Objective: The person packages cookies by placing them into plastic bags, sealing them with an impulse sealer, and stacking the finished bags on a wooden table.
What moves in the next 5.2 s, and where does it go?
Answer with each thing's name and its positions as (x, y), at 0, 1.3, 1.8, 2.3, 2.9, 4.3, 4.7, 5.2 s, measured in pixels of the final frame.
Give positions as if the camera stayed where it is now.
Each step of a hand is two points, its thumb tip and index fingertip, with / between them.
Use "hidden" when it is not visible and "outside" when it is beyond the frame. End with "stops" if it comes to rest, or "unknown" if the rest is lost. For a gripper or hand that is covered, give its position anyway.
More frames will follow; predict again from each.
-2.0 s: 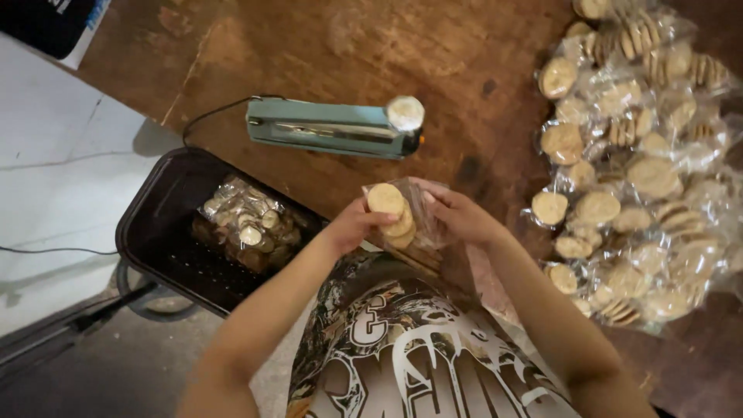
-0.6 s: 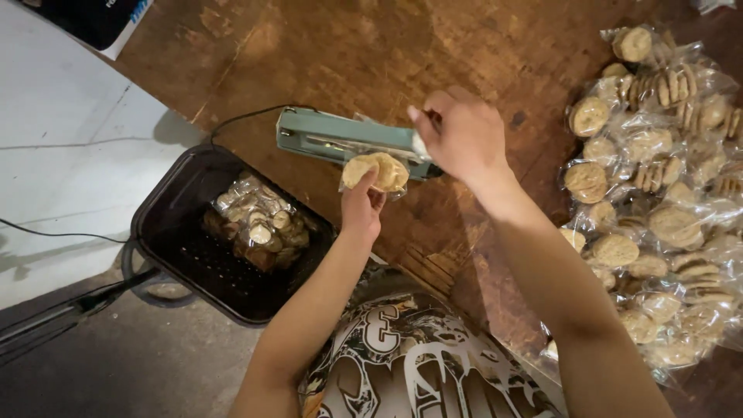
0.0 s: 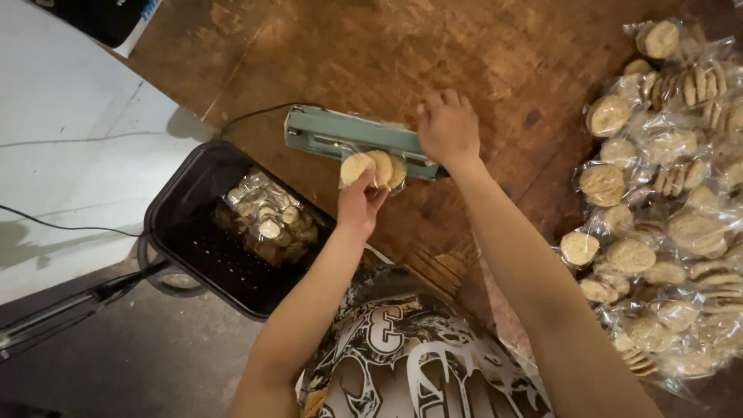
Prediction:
clear bag of pale cookies: (373, 170) (372, 166) (384, 197) (273, 223) hidden hidden hidden hidden
clear bag of pale cookies: (578, 247) (578, 247) (578, 247) (578, 247) (480, 210) (367, 162) stops
left hand: (368, 168)/(368, 165) (376, 169)/(362, 161) (389, 200)/(375, 184) (273, 234)/(244, 231) (417, 236)/(404, 204) (366, 160)/(356, 153) (365, 159)/(358, 157) (362, 159)/(358, 160)
right hand: (423, 109)/(425, 95) (418, 115)/(425, 106) (546, 222)/(577, 210) (522, 226)/(541, 207) (492, 229)/(498, 224) (446, 125)/(443, 100) (415, 108)/(414, 82) (416, 112)/(416, 91)

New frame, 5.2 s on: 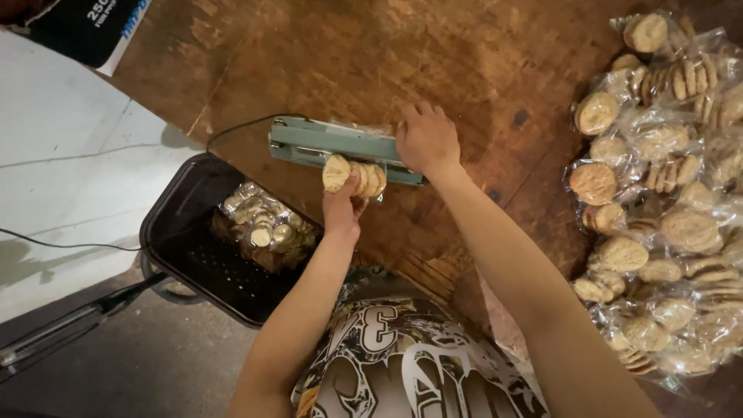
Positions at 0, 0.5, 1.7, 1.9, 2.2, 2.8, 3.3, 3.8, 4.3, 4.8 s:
clear bag of pale cookies: (354, 176) (353, 176) (284, 258) (277, 255) hidden hidden hidden hidden hidden hidden
clear bag of golden cookies: (622, 254) (622, 254) (622, 254) (622, 254) (622, 254) (489, 255) (455, 254) (446, 258) (434, 245) (418, 227)
left hand: (352, 174)/(348, 174) (352, 172)/(345, 170) (287, 269)/(286, 263) (286, 284)/(284, 282) (296, 259)/(298, 252) (466, 272)/(473, 224) (414, 232)/(456, 234) (443, 261)/(458, 223) (438, 255)/(437, 210) (425, 232)/(419, 199)
right hand: (403, 126)/(402, 106) (402, 128)/(403, 111) (561, 244)/(564, 236) (621, 238)/(653, 238) (643, 255)/(654, 254) (566, 247)/(543, 264) (480, 276)/(476, 269) (484, 257)/(472, 246) (470, 256)/(467, 227) (451, 224)/(442, 201)

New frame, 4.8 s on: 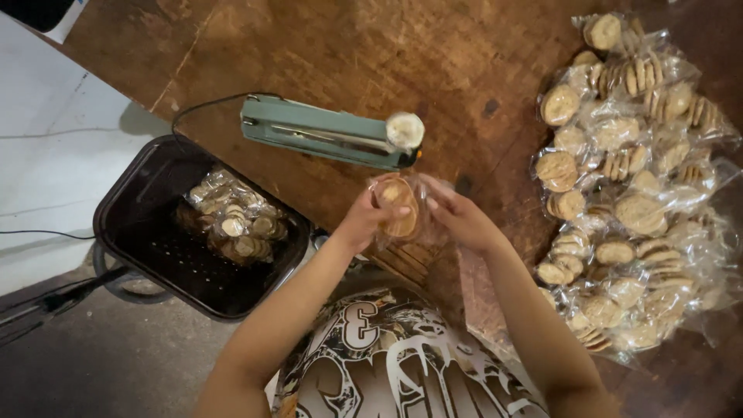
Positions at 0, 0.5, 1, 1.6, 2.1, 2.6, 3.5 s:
clear bag of golden cookies: (397, 207) (348, 170) (341, 161) (338, 164) (338, 161) (329, 197) hidden
clear bag of pale cookies: (558, 104) (558, 104) (558, 104) (558, 104) (558, 104) (562, 112) (491, 189)
left hand: (404, 210)/(399, 179) (352, 162)/(333, 159) (339, 157)/(324, 153) (338, 158)/(322, 157) (342, 158)/(319, 154) (316, 206)/(301, 193) (373, 232)/(381, 223)
right hand: (430, 202)/(421, 180) (455, 114)/(455, 79) (382, 100)/(382, 76) (379, 96)/(384, 81) (377, 99)/(383, 86) (565, 123)/(586, 113) (533, 162)/(527, 161)

